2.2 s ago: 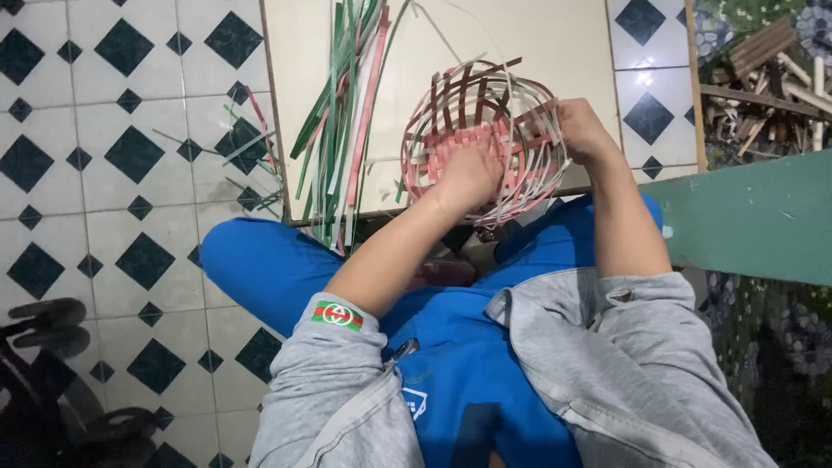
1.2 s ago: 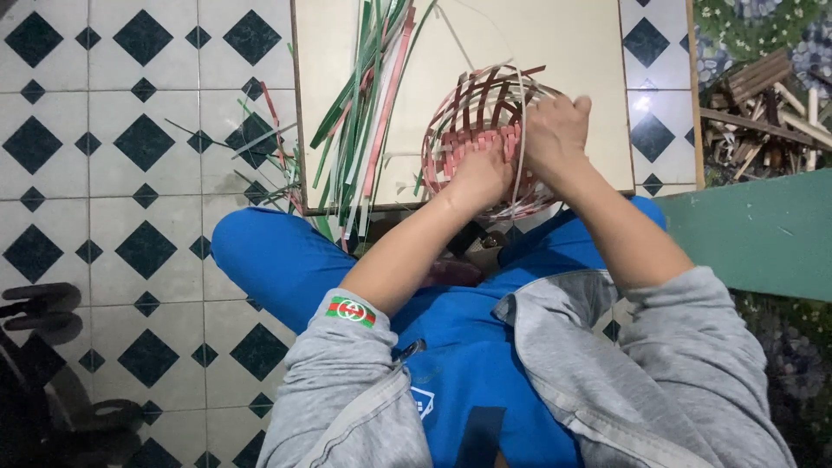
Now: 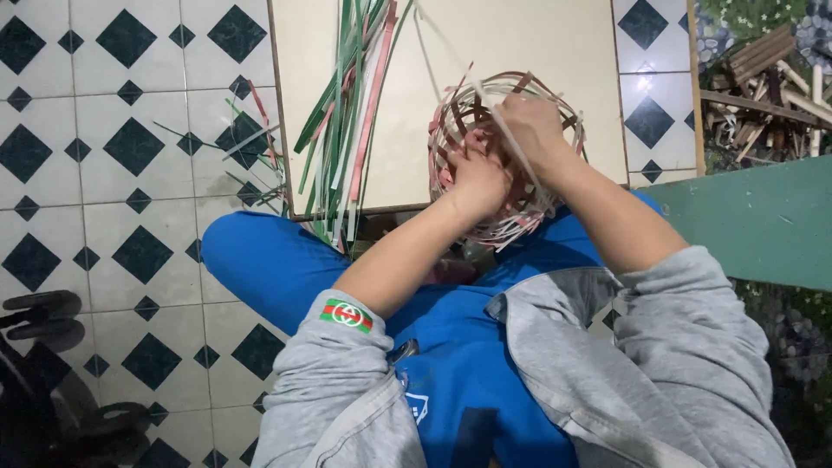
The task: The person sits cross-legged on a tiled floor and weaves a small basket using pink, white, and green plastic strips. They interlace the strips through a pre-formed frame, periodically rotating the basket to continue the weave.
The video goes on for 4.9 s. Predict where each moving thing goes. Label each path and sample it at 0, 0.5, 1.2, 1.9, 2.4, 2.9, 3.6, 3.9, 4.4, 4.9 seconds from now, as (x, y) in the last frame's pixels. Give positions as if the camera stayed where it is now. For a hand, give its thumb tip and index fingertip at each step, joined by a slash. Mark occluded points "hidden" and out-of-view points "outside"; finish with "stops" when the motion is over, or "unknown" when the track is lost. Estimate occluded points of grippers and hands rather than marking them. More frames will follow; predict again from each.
pink and white woven plastic basket: (504, 156) (508, 159) (504, 157) (506, 159) (503, 154) (507, 140) (502, 141) stops
left hand: (504, 186)/(502, 180) (499, 185)/(510, 175) (493, 185)/(490, 186) (496, 206)/(481, 198) (476, 209)/(480, 204) (449, 195)/(455, 192) (479, 179)/(474, 163) (479, 192)/(477, 182) (482, 170)/(483, 179) (492, 165)/(487, 158)
right hand: (501, 122)/(508, 125) (480, 126)/(490, 120) (475, 124)/(476, 120) (546, 163)/(546, 157) (500, 192)/(483, 146) (477, 169)/(496, 139) (493, 191)/(492, 133) (569, 113)/(547, 116) (542, 118)/(535, 117) (535, 123)/(524, 121)

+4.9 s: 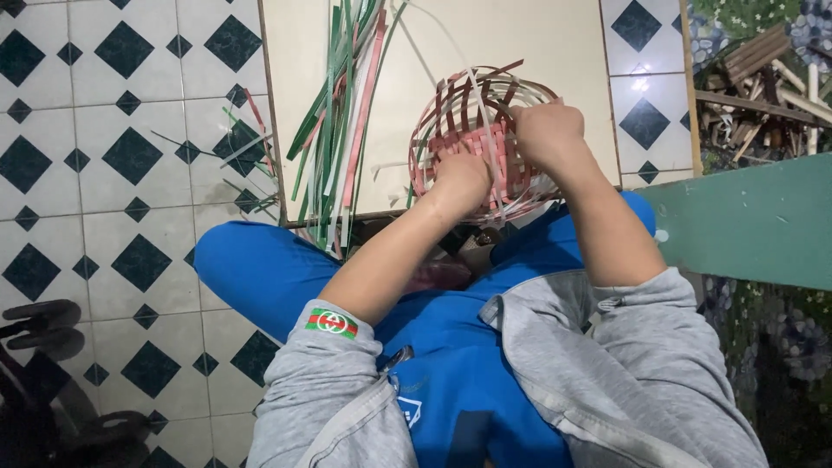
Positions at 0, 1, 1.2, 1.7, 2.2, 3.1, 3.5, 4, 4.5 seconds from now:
pink and white woven plastic basket: (487, 146) (491, 144) (491, 146) (484, 141) (471, 153) stops
left hand: (483, 169)/(478, 162) (479, 178)/(485, 167) (482, 176)/(489, 166) (458, 191)/(481, 158) (459, 208)/(488, 142) (492, 162)/(483, 140) (485, 163)/(474, 137) (482, 170)/(470, 139) (463, 176)/(462, 153)
right hand: (523, 127)/(513, 125) (500, 137)/(512, 136) (508, 136)/(515, 125) (516, 66)/(512, 81) (509, 95)/(499, 105) (535, 86)/(506, 103) (521, 84)/(514, 106) (483, 163)/(485, 159) (485, 171)/(478, 158)

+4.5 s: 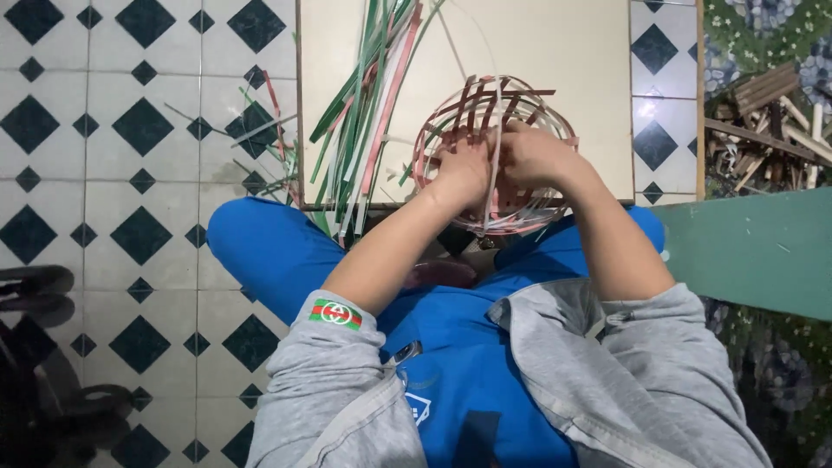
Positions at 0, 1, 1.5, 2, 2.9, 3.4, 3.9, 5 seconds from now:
long white plastic strip: (498, 86) (498, 86) (498, 86) (498, 86) (588, 100) (649, 110) (563, 112) (573, 181)
left hand: (484, 176)/(484, 154) (503, 169)/(499, 153) (494, 173)/(505, 161) (483, 189)/(511, 145) (466, 225)/(457, 199) (479, 220)/(467, 189) (462, 87)/(470, 93) (484, 81)/(494, 83)
right hand: (508, 173)/(501, 159) (514, 110)/(513, 110) (514, 133)/(521, 135) (586, 88)/(584, 70) (557, 86)/(602, 17) (669, 81)/(663, 59) (601, 30)/(594, 41) (533, 127)/(531, 127)

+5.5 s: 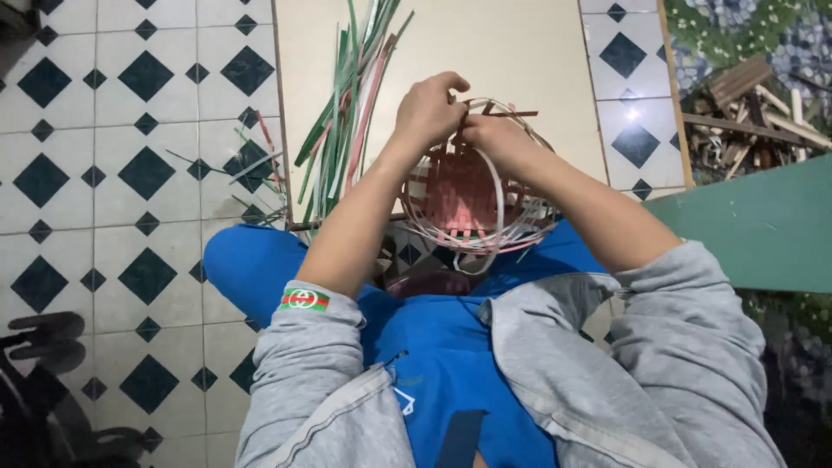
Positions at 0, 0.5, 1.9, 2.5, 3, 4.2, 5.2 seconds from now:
pink and white woven plastic basket: (478, 177) (476, 188) (464, 198) (463, 179) (457, 161) (473, 145) (486, 133)
long white plastic strip: (497, 182) (564, 224) (532, 173) (468, 135) (522, 123) (540, 110) (564, 128)
left hand: (454, 106)/(465, 90) (447, 117)/(458, 99) (459, 125)/(467, 121) (444, 101)/(443, 103) (437, 93)/(418, 92) (410, 101)/(408, 80) (441, 159)/(409, 97)
right hand: (465, 154)/(455, 151) (479, 131)/(487, 138) (479, 128)/(484, 130) (463, 67)/(472, 67) (513, 130)/(518, 88) (543, 115)/(566, 60) (542, 196)/(548, 182)

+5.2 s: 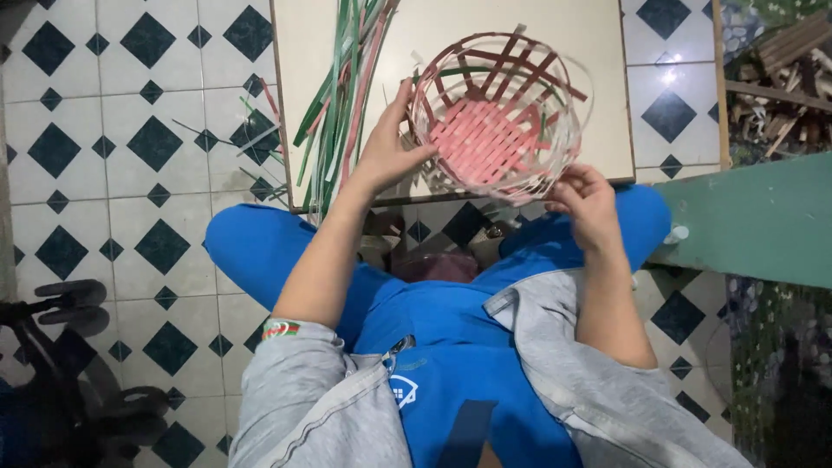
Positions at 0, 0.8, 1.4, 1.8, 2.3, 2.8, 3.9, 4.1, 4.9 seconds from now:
pink and white woven plastic basket: (494, 117) (548, 85) (481, 123) (489, 139) (506, 141) (478, 128) (471, 122) stops
long white plastic strip: (582, 110) hidden hidden hidden (503, 14) (508, 14) (449, 14) (446, 64) (450, 110)
left hand: (442, 147)/(410, 76) (471, 120)/(420, 33) (370, 64)/(363, 35) (437, 154)/(420, 96) (442, 139)/(424, 78) (401, 130)/(358, 74) (509, 206)/(513, 163) (507, 203)/(515, 158) (498, 199)/(517, 160)
right hand: (553, 186)/(561, 170) (661, 116)/(676, 75) (538, 191)/(544, 190) (558, 88)/(563, 87) (575, 70)/(581, 64) (603, 129)/(603, 124) (541, 141)/(554, 132) (545, 147)/(560, 123) (549, 154)/(564, 119)

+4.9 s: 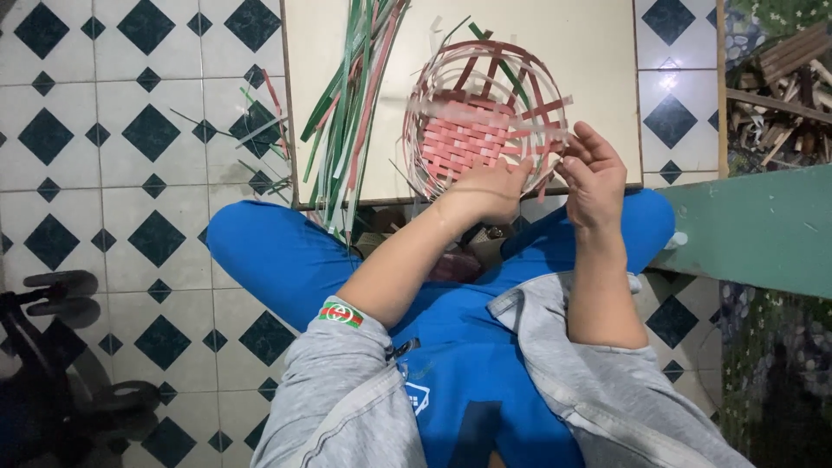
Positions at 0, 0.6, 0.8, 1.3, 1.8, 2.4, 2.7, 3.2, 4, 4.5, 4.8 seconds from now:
long white plastic strip: (465, 113) (469, 128) (472, 119) (473, 123) (473, 130) stops
left hand: (508, 204)/(527, 165) (510, 199)/(528, 168) (512, 197)/(528, 168) (509, 200)/(528, 168) (508, 207)/(531, 160) (511, 206)/(529, 174) (510, 216)/(549, 154) (514, 213)/(522, 182) (509, 207)/(525, 173) (506, 201)/(521, 180) (507, 202)/(522, 180)
right hand: (561, 161)/(578, 126) (569, 156)/(583, 126) (570, 153)/(582, 125) (582, 145)/(585, 128) (571, 139)/(575, 127) (577, 139)/(588, 127) (567, 146)/(578, 137) (564, 184)/(568, 177) (527, 191)/(537, 180) (552, 176)/(558, 173) (556, 174)/(559, 172)

